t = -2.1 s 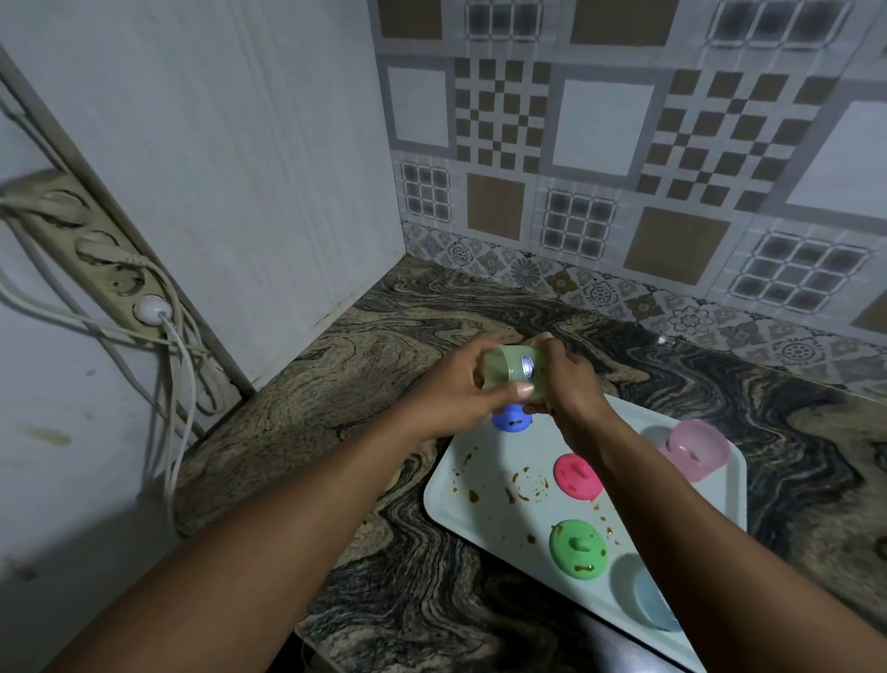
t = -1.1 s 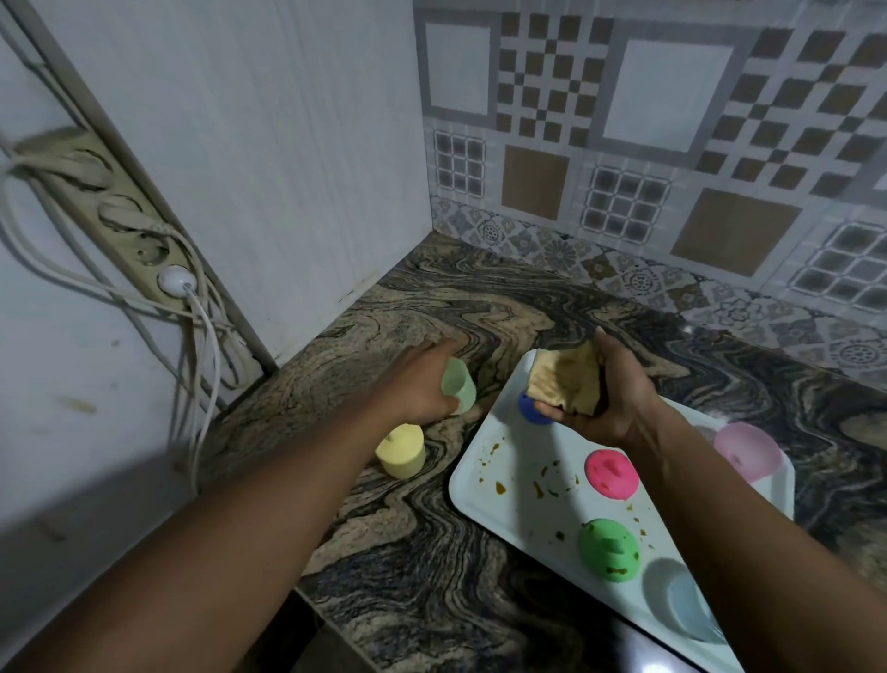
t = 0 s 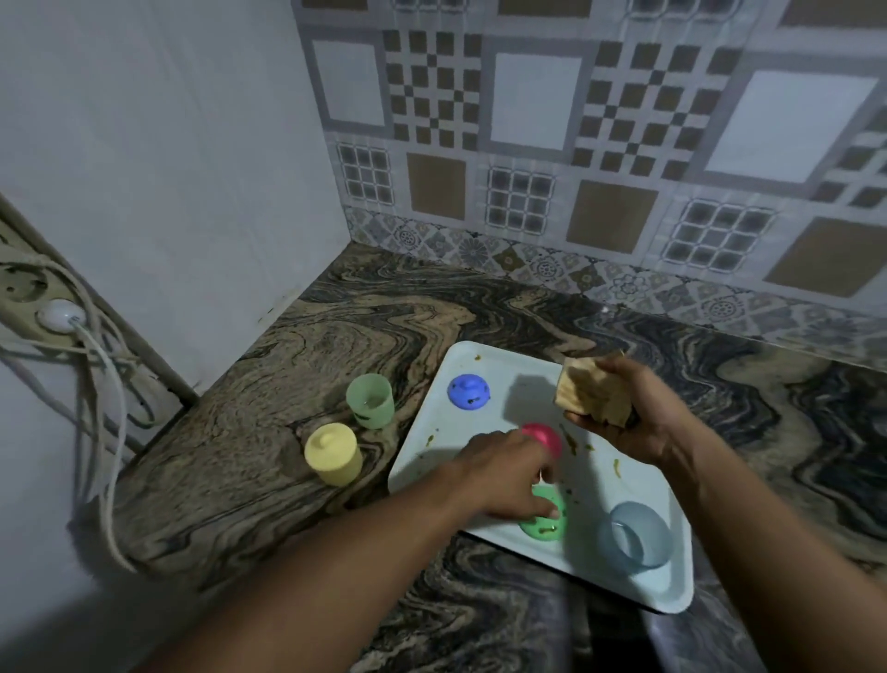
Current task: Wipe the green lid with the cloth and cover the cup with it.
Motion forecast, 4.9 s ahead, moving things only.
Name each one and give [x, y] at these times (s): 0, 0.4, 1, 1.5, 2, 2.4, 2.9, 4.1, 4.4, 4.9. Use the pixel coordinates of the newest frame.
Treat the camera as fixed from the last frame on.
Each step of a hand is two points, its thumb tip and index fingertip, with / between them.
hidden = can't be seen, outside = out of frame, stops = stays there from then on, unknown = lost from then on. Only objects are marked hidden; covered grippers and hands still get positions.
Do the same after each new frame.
yellowish cloth: [593, 391] [576, 408] [518, 400] [540, 381] [504, 386] [500, 392] [518, 384] [503, 334] [511, 363] [504, 349]
green lid: [545, 515] [543, 516] [491, 398] [499, 370] [491, 412] [498, 424] [514, 415] [494, 367] stops
left hand: [556, 508]/[549, 472] [547, 503]/[521, 496] [489, 386]/[486, 374] [492, 375]/[480, 378] [471, 334]/[469, 375] [489, 360]/[488, 395] [497, 352]/[505, 376] [454, 279]/[482, 321] [455, 279]/[488, 332] [462, 278]/[491, 322]
right hand: [594, 364]/[576, 365] [568, 398]/[577, 392] [545, 420]/[501, 387] [563, 348]/[514, 355] [504, 383]/[498, 376] [496, 380]/[498, 383] [510, 373]/[505, 370] [507, 332]/[510, 336] [511, 340]/[511, 345] [502, 328]/[503, 333]

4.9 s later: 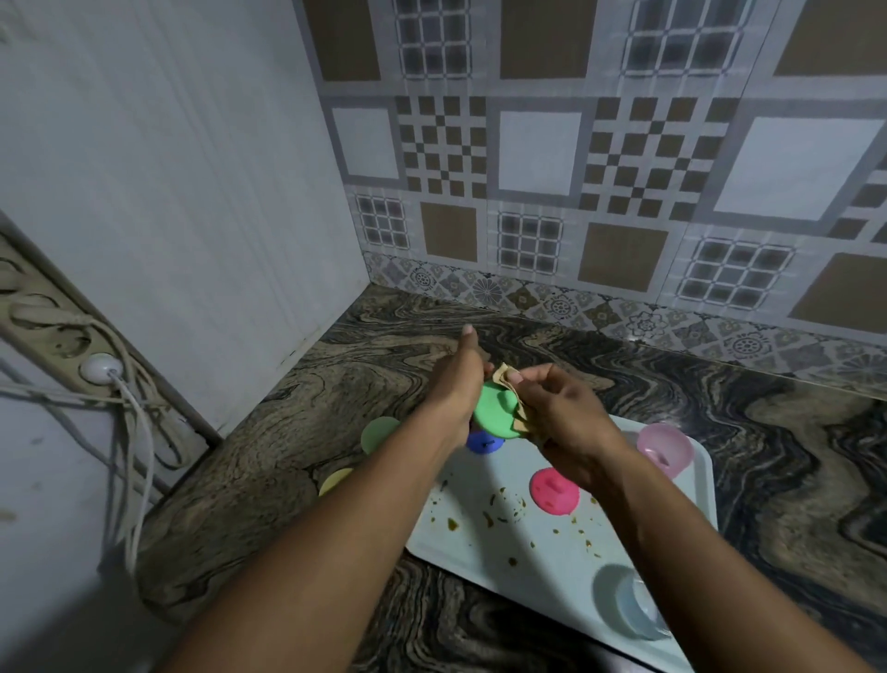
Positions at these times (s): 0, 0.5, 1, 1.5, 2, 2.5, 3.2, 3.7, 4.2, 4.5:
yellowish cloth: [513, 397] [497, 369] [505, 361] [506, 358] [492, 376] [521, 373] [492, 408] [464, 432] [478, 433] [554, 416]
green lid: [498, 411] [496, 405] [496, 388] [485, 374] [487, 406] [499, 383] [387, 409] [385, 433] [389, 434] [376, 429]
left hand: [470, 325]/[500, 368] [450, 322]/[483, 358] [426, 334]/[468, 354] [413, 352]/[460, 362] [430, 344]/[475, 376] [447, 332]/[460, 345] [388, 400]/[382, 400] [389, 431]/[380, 428] [391, 428]/[379, 423] [467, 402]/[462, 382]
right hand: [510, 375]/[511, 380] [505, 360]/[507, 368] [513, 358]/[512, 368] [511, 353]/[512, 366] [502, 368]/[501, 380] [528, 364]/[520, 374] [502, 384]/[490, 387] [468, 410]/[461, 416] [485, 396]/[464, 413] [552, 402]/[541, 399]

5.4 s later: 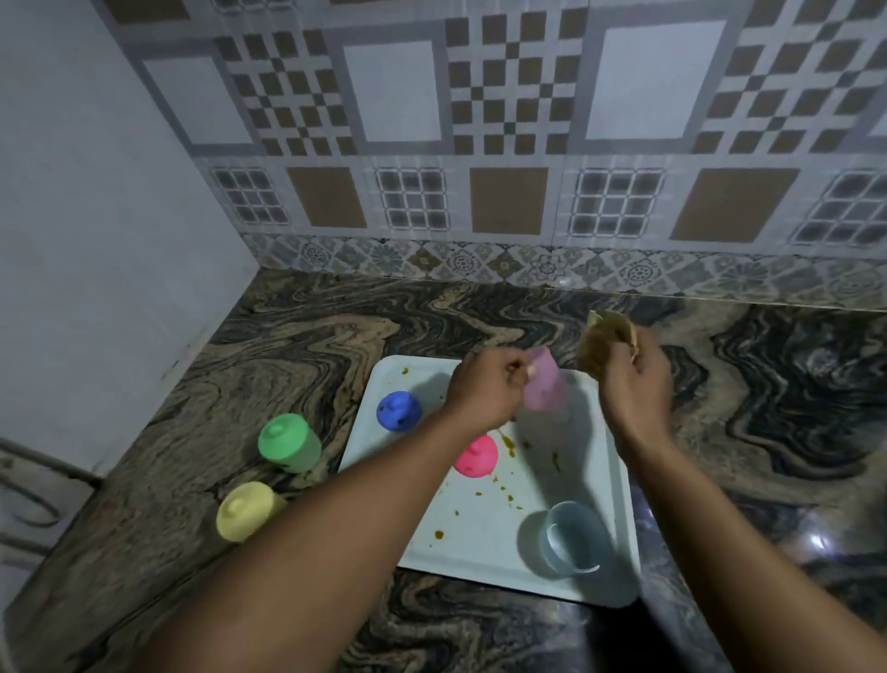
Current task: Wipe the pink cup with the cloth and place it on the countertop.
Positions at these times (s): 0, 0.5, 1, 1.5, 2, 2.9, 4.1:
yellowish cloth: [606, 341] [491, 416] [476, 430] [465, 409] [455, 352] [460, 325] hidden
pink plastic cup: [542, 379] [484, 372] [443, 392] [438, 375] [429, 380] [431, 343] [420, 383]
left hand: [532, 367]/[532, 374] [455, 351]/[467, 343] [422, 364]/[438, 354] [426, 347]/[435, 355] [431, 330]/[428, 363] [426, 321]/[414, 336] [428, 413]/[413, 349]
right hand: [613, 345]/[600, 326] [492, 364]/[455, 377] [453, 369]/[411, 402] [451, 340]/[411, 372] [447, 330]/[423, 361] [468, 317]/[433, 354] [452, 344]/[431, 366]

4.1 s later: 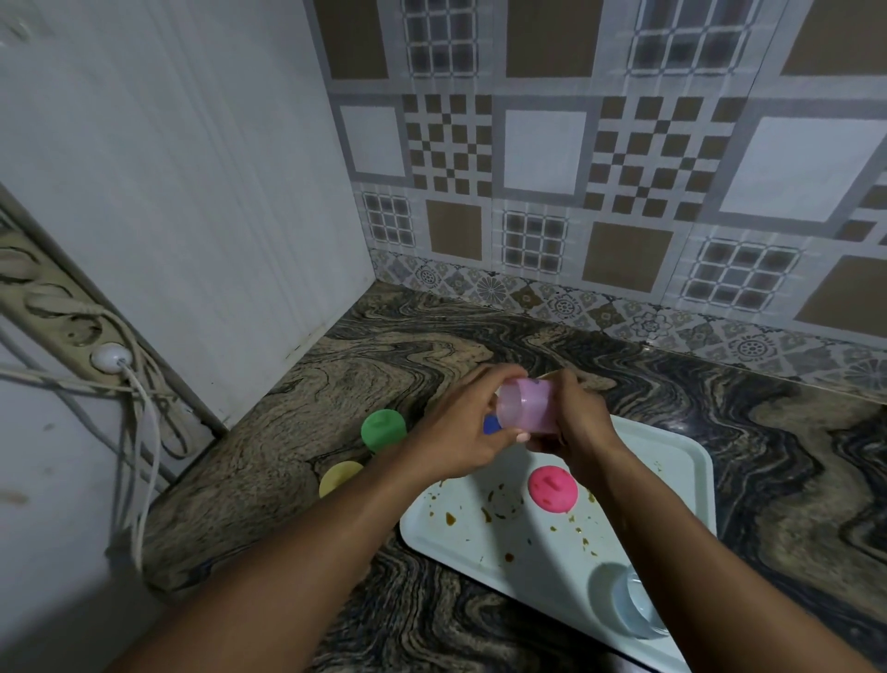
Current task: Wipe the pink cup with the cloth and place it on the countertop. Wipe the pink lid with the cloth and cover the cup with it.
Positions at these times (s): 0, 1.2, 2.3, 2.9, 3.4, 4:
yellowish cloth: hidden [509, 433] [533, 404] [636, 451] [571, 403] [557, 412]
pink plastic cup: [527, 405] [466, 404] [415, 387] stops
pink lid: [552, 488] [552, 488] [552, 488] [559, 492] [561, 429] [543, 396]
left hand: [530, 434]/[526, 373] [474, 421]/[480, 363] [431, 393]/[425, 346] [556, 486]/[568, 468] [555, 419]/[559, 410] [544, 398]/[535, 409]
right hand: [559, 377]/[533, 393] [502, 386]/[480, 402] [544, 367]/[514, 383] [665, 432]/[627, 430] [580, 400]/[571, 428] [563, 403]/[541, 417]

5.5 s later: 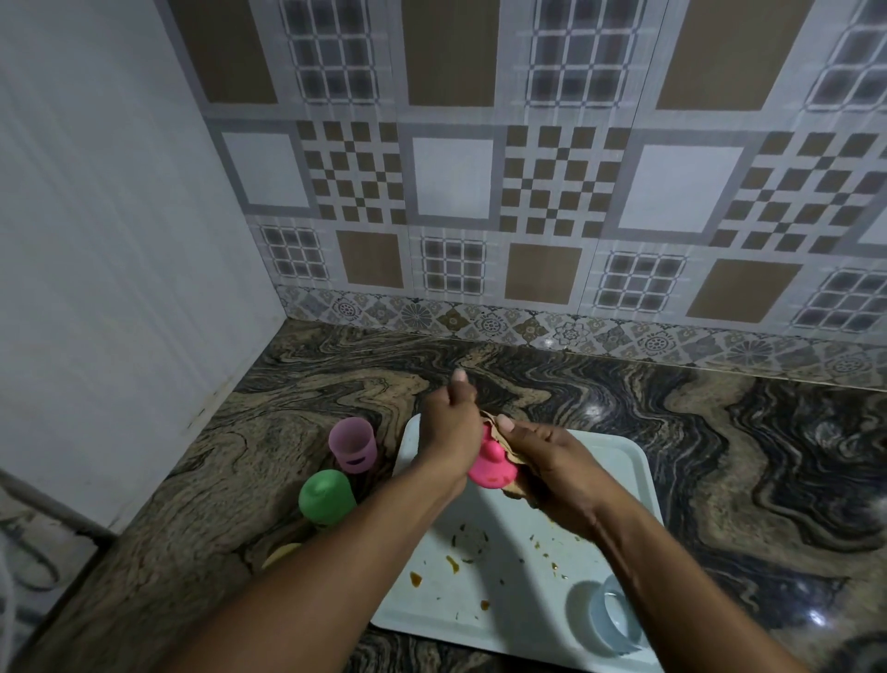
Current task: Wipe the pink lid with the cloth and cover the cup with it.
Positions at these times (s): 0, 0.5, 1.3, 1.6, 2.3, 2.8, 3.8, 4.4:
yellowish cloth: [510, 455] [510, 450] [505, 446] [497, 422] [507, 433] [495, 430] [515, 411] [489, 419]
pink lid: [491, 462] [493, 455] [485, 450] [482, 429] [486, 436] [477, 433] [480, 430] [383, 435]
left hand: [455, 368]/[479, 396] [466, 364]/[483, 407] [454, 372]/[484, 416] [415, 376]/[457, 390] [460, 358]/[487, 401] [449, 358]/[472, 404] [492, 429]/[484, 405] [377, 425]/[375, 424]
right hand: [494, 420]/[485, 449] [499, 417]/[485, 445] [502, 422]/[488, 448] [503, 416]/[475, 434] [497, 405]/[492, 439] [495, 408]/[486, 440] [502, 405]/[492, 400] [494, 416]/[487, 415]

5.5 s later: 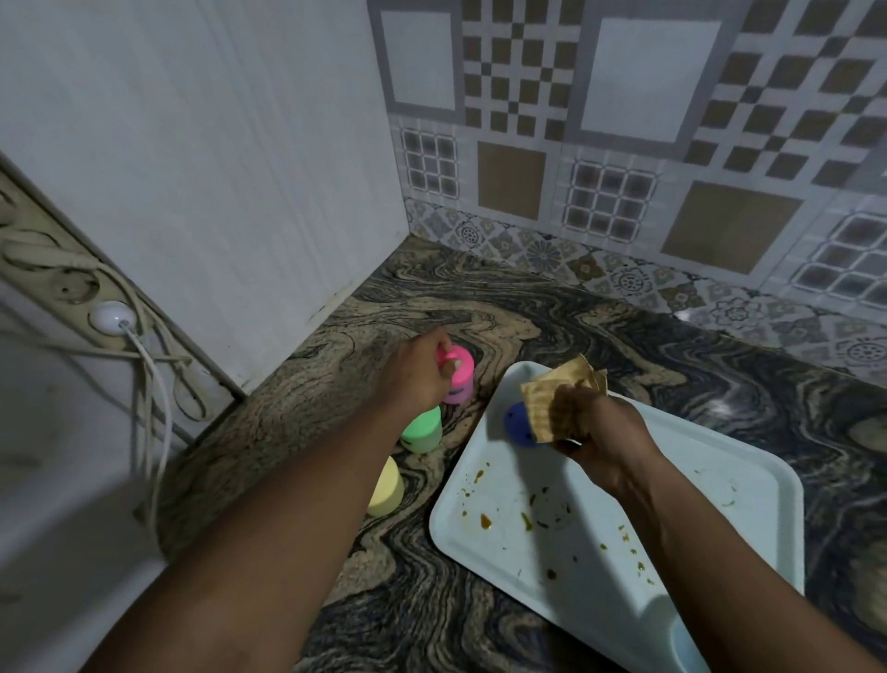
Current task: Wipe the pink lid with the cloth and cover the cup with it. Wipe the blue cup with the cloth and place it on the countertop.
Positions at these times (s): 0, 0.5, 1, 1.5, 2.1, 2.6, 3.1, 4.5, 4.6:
yellowish cloth: [560, 397] [550, 398] [680, 451] [833, 557] [713, 522] [708, 492] [754, 512] [764, 547] [745, 529]
translucent blue cup: [685, 644] [685, 644] [685, 644] [717, 644] [641, 475] [667, 484] [708, 487] [740, 482] [720, 466]
left hand: [455, 360]/[448, 356] [457, 359]/[449, 353] [602, 407]/[599, 416] [746, 640]/[725, 590] [639, 437]/[658, 437] [699, 439]/[704, 442] [732, 475]/[739, 486] [761, 448]/[775, 454] [782, 439]/[791, 448]
right hand: [562, 391]/[553, 392] [556, 394]/[544, 392] [697, 447]/[678, 445] [857, 563]/[806, 535] [769, 467]/[697, 474] [727, 444]/[672, 441] [760, 433]/[670, 459] [768, 434]/[677, 467] [782, 412]/[692, 422]

